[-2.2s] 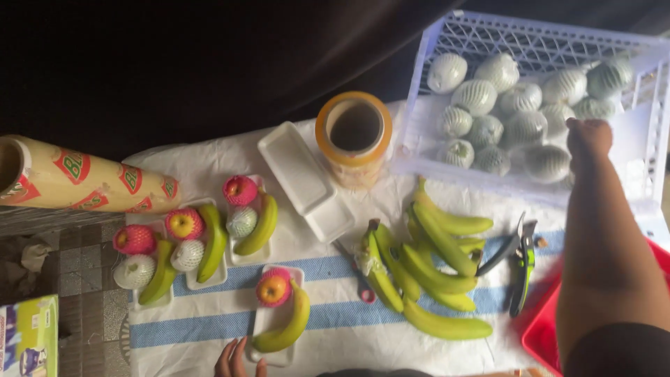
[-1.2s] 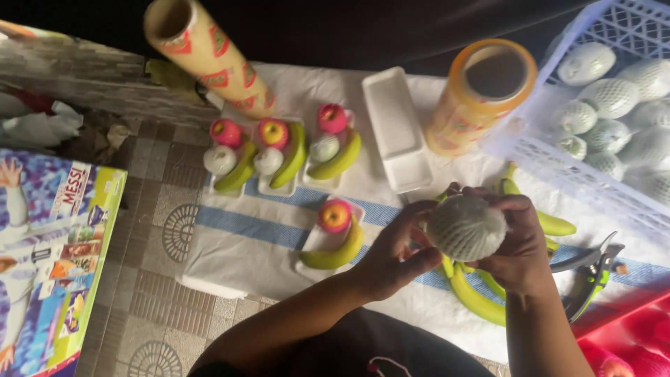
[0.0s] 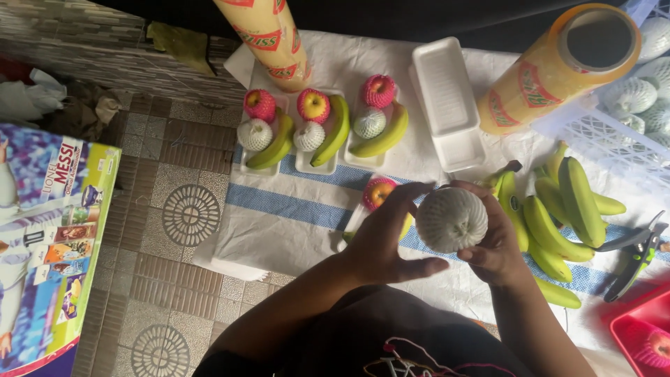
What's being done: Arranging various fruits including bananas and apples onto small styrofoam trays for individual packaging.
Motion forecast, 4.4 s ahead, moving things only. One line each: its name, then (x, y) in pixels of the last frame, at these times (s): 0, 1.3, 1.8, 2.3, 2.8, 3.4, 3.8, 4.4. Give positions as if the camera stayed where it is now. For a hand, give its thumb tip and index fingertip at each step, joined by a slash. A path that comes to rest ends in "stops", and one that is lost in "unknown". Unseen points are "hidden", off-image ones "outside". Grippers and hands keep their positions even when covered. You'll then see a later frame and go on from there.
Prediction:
guava in white foam net: (451, 219) outside outside hidden hidden hidden hidden hidden
guava in white foam net: hidden outside outside (629, 201) (521, 216) (400, 191) (358, 221) (361, 224)
short yellow-green banana: (381, 234) (381, 234) (381, 234) (381, 234) (381, 234) (381, 234) (381, 234) (399, 235)
right hand: (458, 255)/(458, 180) outside outside (669, 234)/(620, 158) (497, 250)/(561, 186) (385, 217)/(398, 168) (366, 240)/(349, 208) (401, 221)/(413, 209)

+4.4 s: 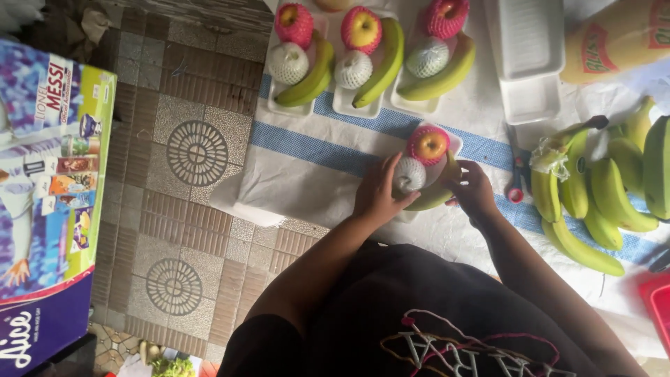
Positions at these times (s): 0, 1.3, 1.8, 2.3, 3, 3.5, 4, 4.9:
guava in white foam net: (408, 175) (290, 176) (269, 166) stops
white foam tray: (421, 178) (301, 175) (279, 164) stops
apple in pink foam net: (428, 145) (295, 141) (276, 132) stops
short yellow-green banana: (440, 190) (317, 183) (290, 169) (290, 169) (303, 165) stops
white foam tray: (531, 37) (531, 37) (531, 37) (495, 101) (452, 180) (437, 180) stops
apple in pink foam net: hidden hidden hidden hidden hidden outside outside (618, 231)
left hand: (415, 194)/(398, 153) (276, 161)/(285, 161) (236, 155)/(235, 150) (202, 189)/(199, 185) (314, 175)/(309, 151) (460, 173)/(467, 147) (532, 190)/(546, 174) (538, 211)/(555, 198)
right hand: (448, 174)/(460, 161) (322, 153)/(324, 147) (433, 49)/(480, 17) unknown

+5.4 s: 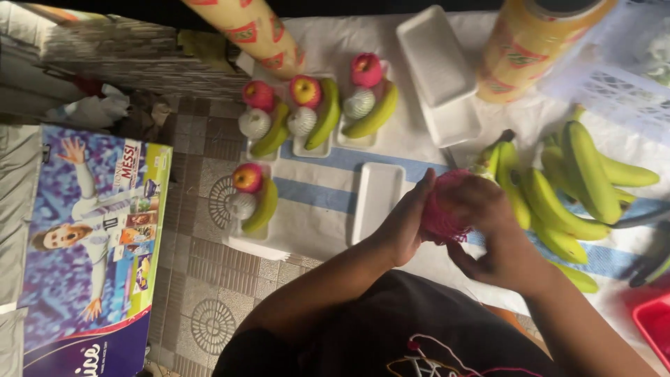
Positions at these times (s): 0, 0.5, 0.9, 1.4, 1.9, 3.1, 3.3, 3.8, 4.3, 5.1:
apple in pink foam net: (448, 206) (388, 212) (362, 206) (338, 206) (323, 202) (332, 218) (332, 220) (330, 220) (374, 185) (378, 179)
left hand: (431, 167)/(459, 194) (339, 186)/(364, 188) (311, 183)/(326, 180) (300, 181)/(306, 184) (295, 194)/(294, 181) (300, 191)/(315, 194) (302, 196)/(313, 200) (308, 195)/(320, 200) (317, 194)/(323, 195) (331, 209)/(329, 202)
right hand: (449, 245)/(455, 220) (353, 195)/(346, 179) (330, 172)/(321, 184) (315, 171)/(308, 163) (312, 191)/(317, 194) (336, 179)/(336, 186) (337, 181)/(334, 186) (331, 182)/(325, 180) (361, 201)/(360, 164) (405, 186)/(424, 146)

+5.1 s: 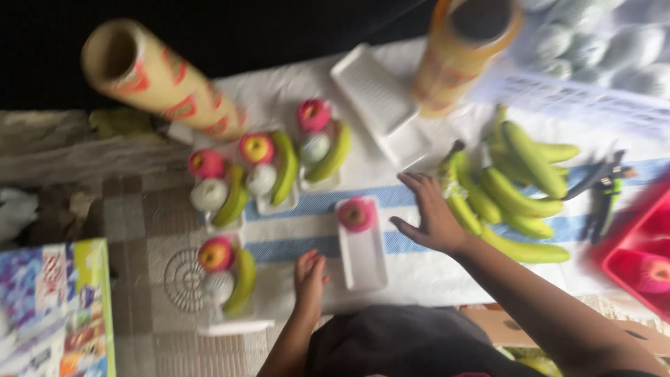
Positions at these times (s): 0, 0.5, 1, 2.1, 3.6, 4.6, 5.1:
green guava in white foam net: (586, 49) (586, 49) outside (426, 227) (362, 253) (364, 243) (364, 243)
bunch of green bananas: (531, 159) (531, 159) (531, 159) (531, 159) hidden (534, 152) (496, 217)
right hand: (395, 217)/(401, 175) (631, 40)/(637, 15) (622, 29)/outside (443, 248)/(434, 202) (365, 253)/(376, 247) (535, 185)/(556, 166) (506, 220)/(498, 221)

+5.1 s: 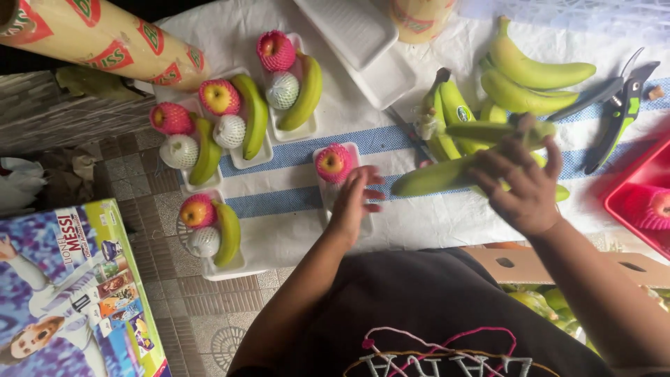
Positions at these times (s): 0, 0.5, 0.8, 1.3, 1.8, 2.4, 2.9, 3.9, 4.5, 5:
bunch of green bananas: (471, 162) (451, 152) (458, 143) (528, 90) (541, 72) (525, 74) stops
long green banana: (514, 191) (514, 191) (514, 191) (514, 191) (517, 187) (519, 192) (440, 166) (510, 184) stops
green banana: (439, 136) (439, 136) (439, 136) (439, 136) (439, 136) (439, 136) (439, 136) (446, 147) (435, 136) (452, 130)
green banana with sticker: (457, 110) (457, 110) (457, 110) (457, 110) (457, 110) (457, 110) (457, 110) (475, 144) (467, 108) (451, 102)
black and green pruning shears: (618, 105) (618, 105) (618, 105) (618, 105) (618, 105) (618, 105) (618, 105) (544, 152) (521, 192) (508, 190)
left hand: (364, 173)/(377, 171) (406, 180)/(420, 162) (399, 177)/(424, 163) (478, 122)/(480, 111) (491, 103)/(492, 85) (521, 164)/(523, 147) (435, 120)/(449, 132) (453, 119)/(433, 105) (419, 97)/(408, 52) (474, 143)/(445, 87)
right hand: (484, 165)/(474, 166) (513, 126)/(543, 96) (538, 105)/(562, 74) (540, 131)/(627, 105) (504, 205)/(509, 181) (536, 177)/(499, 160) (558, 121)/(642, 99) (533, 184)/(533, 147) (518, 239)/(497, 180) (515, 238)/(487, 182)

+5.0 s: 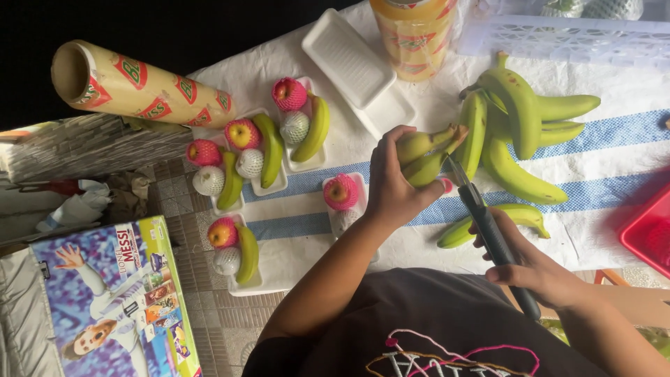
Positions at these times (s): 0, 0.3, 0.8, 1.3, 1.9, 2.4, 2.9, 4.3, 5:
green banana: (424, 170) (431, 171) (439, 176) (449, 185) (446, 203) (349, 178) (364, 191) (372, 225) (367, 229)
green banana with sticker: (421, 146) (426, 147) (436, 155) (449, 161) (478, 198) (564, 193) (598, 91) (450, 151) (450, 151)
black and green pruning shears: (487, 225) (496, 221) (497, 225) (510, 226) (514, 174) (596, 166) (586, 71) (426, 172) (426, 172)
left hand: (442, 183)/(413, 133) (446, 185)/(417, 136) (445, 191)/(430, 142) (446, 203)/(448, 151) (453, 152)/(474, 145) (387, 144)/(385, 142) (367, 158)/(385, 168) (353, 262)/(355, 270) (353, 267)/(327, 241)
right hand: (491, 274)/(471, 216) (502, 265)/(478, 215) (507, 265)/(480, 220) (514, 260)/(502, 247) (488, 203)/(475, 186) (561, 195)/(592, 169) (574, 126)/(599, 88) (367, 209)/(380, 199) (360, 211)/(377, 198)

